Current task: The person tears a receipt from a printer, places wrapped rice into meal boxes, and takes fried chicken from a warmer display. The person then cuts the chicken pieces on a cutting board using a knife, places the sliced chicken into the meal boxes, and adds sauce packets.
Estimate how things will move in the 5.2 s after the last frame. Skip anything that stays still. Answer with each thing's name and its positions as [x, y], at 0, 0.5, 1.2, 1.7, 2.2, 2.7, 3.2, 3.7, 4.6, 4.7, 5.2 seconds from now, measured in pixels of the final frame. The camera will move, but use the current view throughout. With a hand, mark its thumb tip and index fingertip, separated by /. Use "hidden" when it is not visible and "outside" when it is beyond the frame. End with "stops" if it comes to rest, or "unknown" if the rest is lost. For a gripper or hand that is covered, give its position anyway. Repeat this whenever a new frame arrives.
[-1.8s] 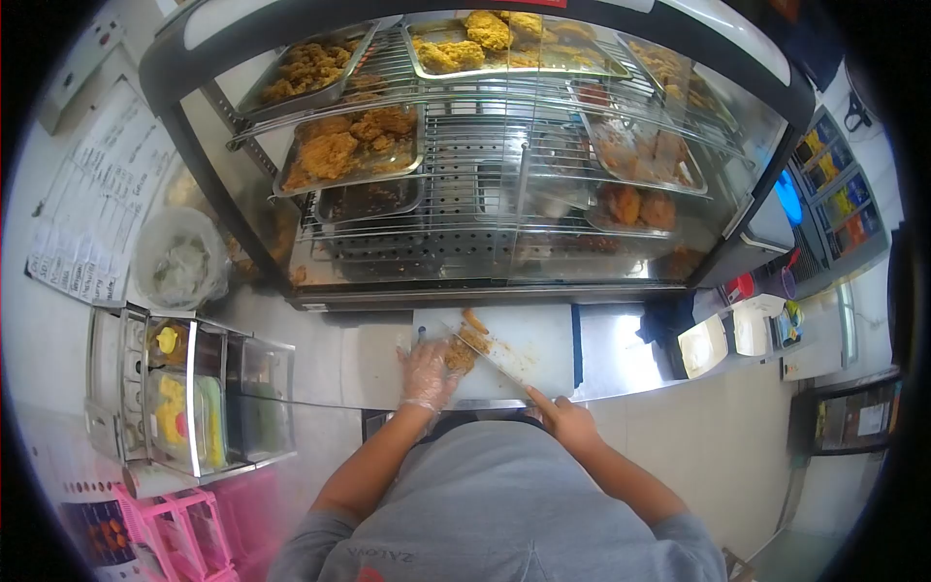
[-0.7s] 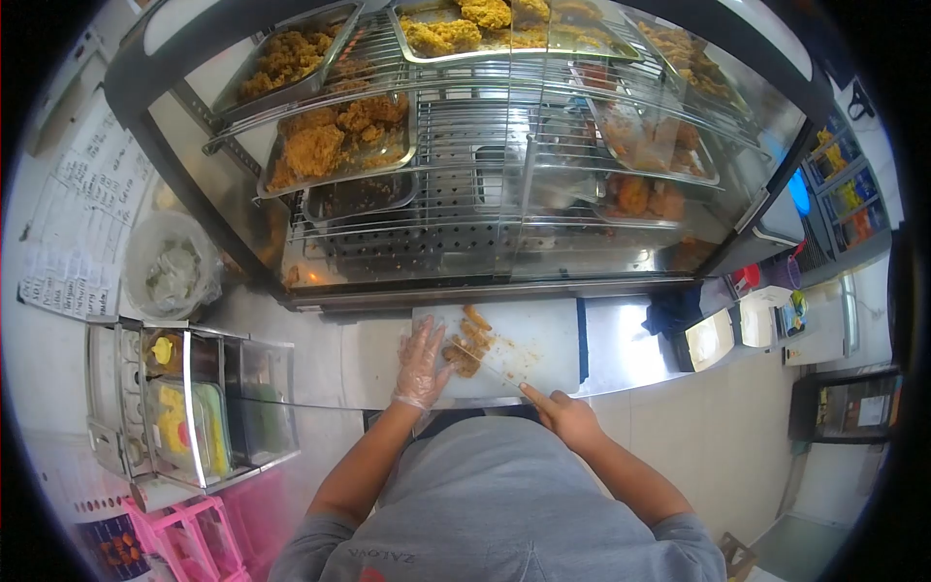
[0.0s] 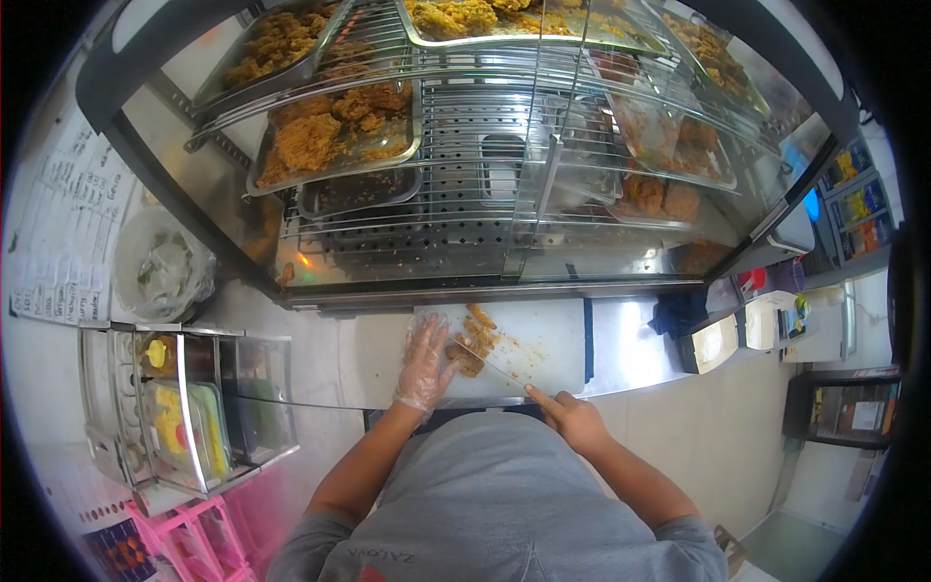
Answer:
long kitchen knife: [503, 374] [497, 368] [499, 376] [495, 385] [490, 383] [490, 380] [487, 383] [484, 386] [482, 375] [479, 372] [510, 390]
left hand: [455, 366]/[445, 324] [460, 367]/[444, 325] [458, 379]/[442, 327] [456, 380]/[444, 330] [454, 381]/[445, 332] [449, 383]/[436, 332] [449, 377]/[432, 330] [441, 381]/[426, 337] [418, 368]/[424, 335] [415, 366]/[419, 331] [424, 379]/[411, 345]
right hand: [545, 415]/[529, 389] [539, 413]/[521, 387] [541, 423]/[525, 396] [536, 431]/[521, 401] [531, 431]/[516, 400] [534, 426]/[512, 395] [534, 428]/[515, 399] [531, 423]/[513, 397] [526, 416]/[505, 390] [521, 411]/[501, 384] [556, 430]/[540, 405]

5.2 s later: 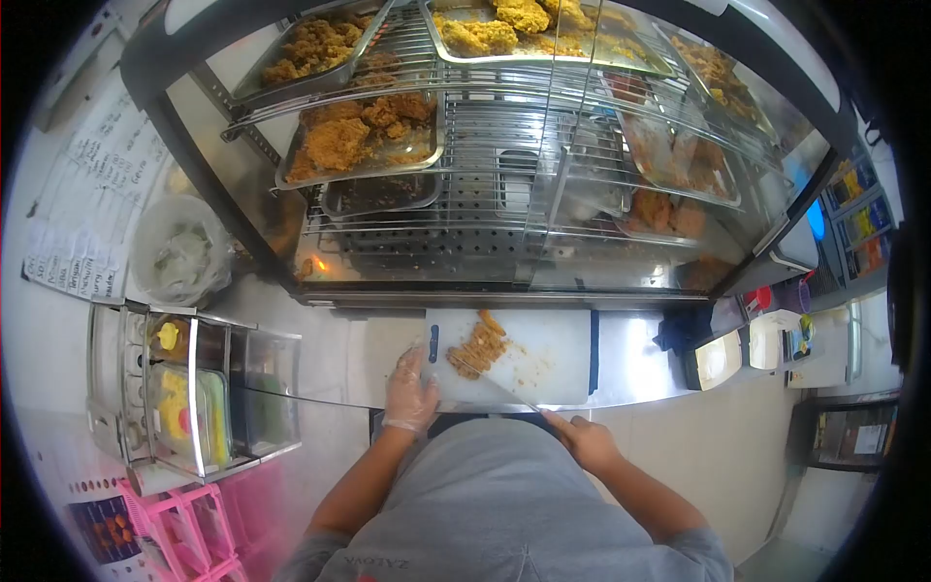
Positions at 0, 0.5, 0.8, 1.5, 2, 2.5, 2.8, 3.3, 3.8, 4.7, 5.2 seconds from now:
long kitchen knife: [515, 396] [522, 382] [567, 375] [617, 365] [624, 365] [623, 366] [646, 375] [669, 429] [713, 458] [719, 444] [715, 442]
brown fried chicken fillet: [479, 348] [479, 348] [479, 344] [478, 336] [485, 328] [498, 344] [551, 355] [693, 372] [734, 353] [756, 358] [740, 359]
left hand: [432, 380]/[421, 346] [445, 383]/[425, 359] [480, 369]/[434, 351] [481, 347]/[450, 332] [501, 335]/[486, 321] [506, 340]/[491, 330] [558, 349]/[546, 330] [706, 374]/[702, 357] [744, 346]/[735, 333] [735, 358]/[732, 348] [737, 364]/[740, 351]
right hand: [558, 437]/[543, 411] [568, 419]/[551, 396] [622, 419]/[610, 397] [665, 406]/[657, 385] [664, 405]/[659, 384] [664, 407]/[658, 387] [673, 424]/[672, 400] [675, 476]/[679, 453] [714, 502]/[720, 484] [726, 482]/[729, 465] [720, 483]/[723, 466]

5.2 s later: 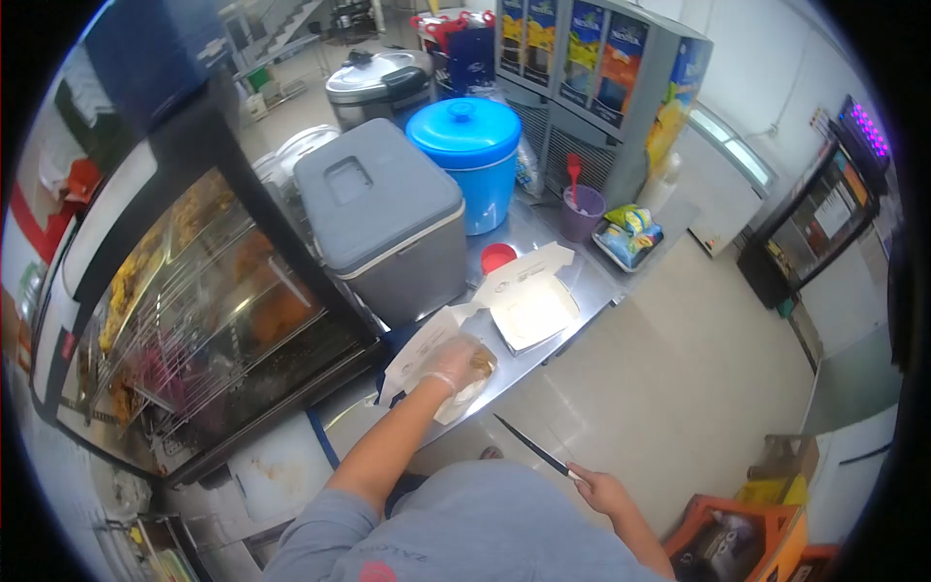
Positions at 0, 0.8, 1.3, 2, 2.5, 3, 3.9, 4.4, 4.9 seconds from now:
long kitchen knife: [537, 448] [552, 441] [551, 442] [547, 444] [553, 462] [509, 468] [478, 516] [445, 506] [452, 501]
left hand: [481, 368]/[479, 350] [465, 353]/[466, 344] [464, 358]/[453, 345] [452, 366]/[456, 345] [366, 429]/[369, 411] [97, 421]/[94, 414] [123, 293]/[116, 275] [85, 356]/[83, 344] [96, 439]/[104, 422]
right hand: [580, 483]/[572, 464] [587, 479]/[583, 458] [586, 480]/[581, 459] [581, 484]/[576, 463] [580, 490]/[577, 475] [527, 491]/[531, 477] [491, 547]/[498, 534] [454, 536]/[468, 523] [469, 526]/[474, 512]

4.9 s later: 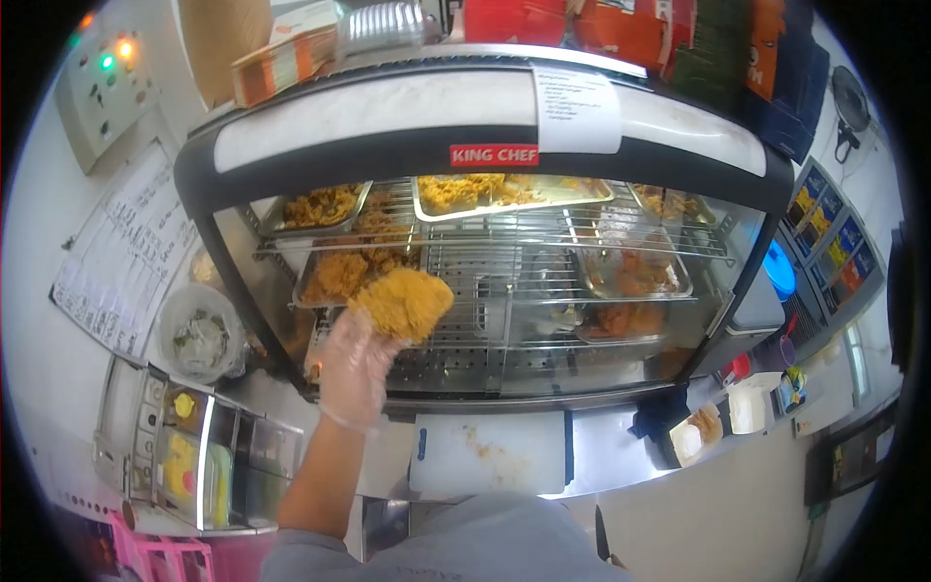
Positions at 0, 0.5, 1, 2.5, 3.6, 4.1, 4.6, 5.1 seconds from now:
long kitchen knife: [602, 535] [616, 525] [631, 530] [596, 542] [506, 492] [506, 492] [498, 483] [499, 492]
golden fried chicken fillet: [403, 304] [468, 454] [464, 459] stops
sliding glass door of the food warmer: [604, 288] [604, 288] [604, 288] [382, 297] [405, 298] stops
left hand: [364, 312]/[381, 293] [452, 450]/[456, 447] [414, 428]/[407, 428] [258, 314]/[247, 327] [464, 478]/[469, 437] [468, 476]/[482, 438] [464, 479]/[471, 432] [459, 482]/[468, 436]
right hand: [609, 561]/[612, 551] [628, 550]/[630, 537] [641, 554]/[642, 542] [602, 562]/[607, 552] [530, 542]/[530, 515] [528, 540]/[526, 514] [518, 527]/[515, 503] [521, 534]/[518, 510]

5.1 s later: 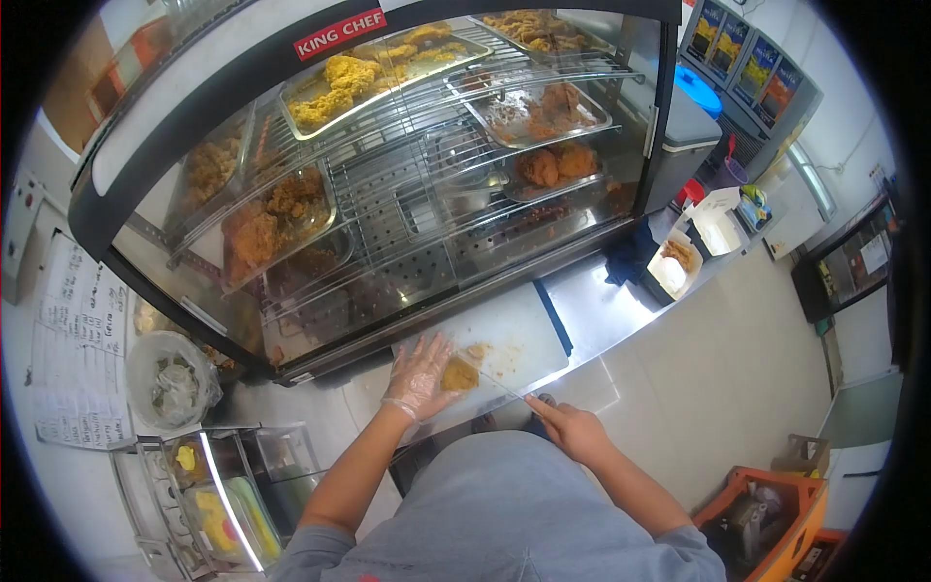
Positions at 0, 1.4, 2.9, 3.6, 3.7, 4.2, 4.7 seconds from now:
long kitchen knife: [503, 387] [485, 385] [481, 388] [474, 391] stops
left hand: [459, 395]/[447, 344] [448, 400]/[431, 347] [444, 400]/[428, 353] [437, 405]/[425, 354] [436, 407]/[424, 355] [433, 405]/[422, 357] [437, 406]/[420, 362]
right hand: [546, 423]/[531, 398] [532, 422]/[513, 395] [529, 420]/[505, 394] [523, 427]/[503, 401] stops

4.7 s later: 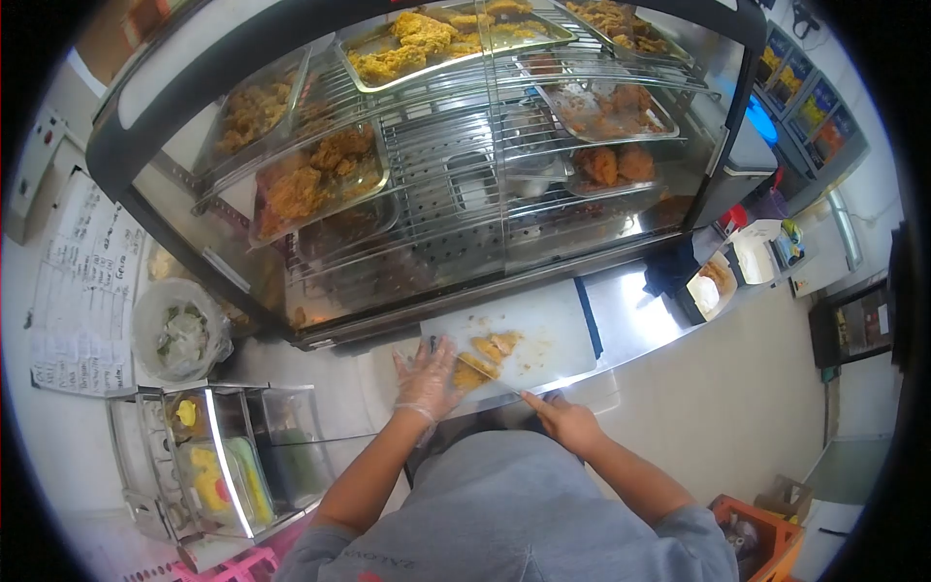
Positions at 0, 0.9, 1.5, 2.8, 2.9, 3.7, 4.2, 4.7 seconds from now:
long kitchen knife: [499, 383] [502, 379] [500, 391] [480, 377] [480, 380] [482, 396] [468, 380] [489, 409]
left hand: [461, 392]/[450, 344] [461, 389]/[452, 337] [458, 398]/[450, 343] [450, 387]/[431, 334] [446, 389]/[428, 335] [446, 402]/[430, 348] [436, 398]/[411, 345] [444, 407]/[413, 378]
right hand: [545, 419]/[527, 395] [552, 420]/[531, 392] [539, 429]/[523, 403] [526, 415]/[506, 388] [527, 414]/[505, 389] [524, 426]/[505, 401] [518, 418]/[494, 391] [542, 428]/[523, 403]

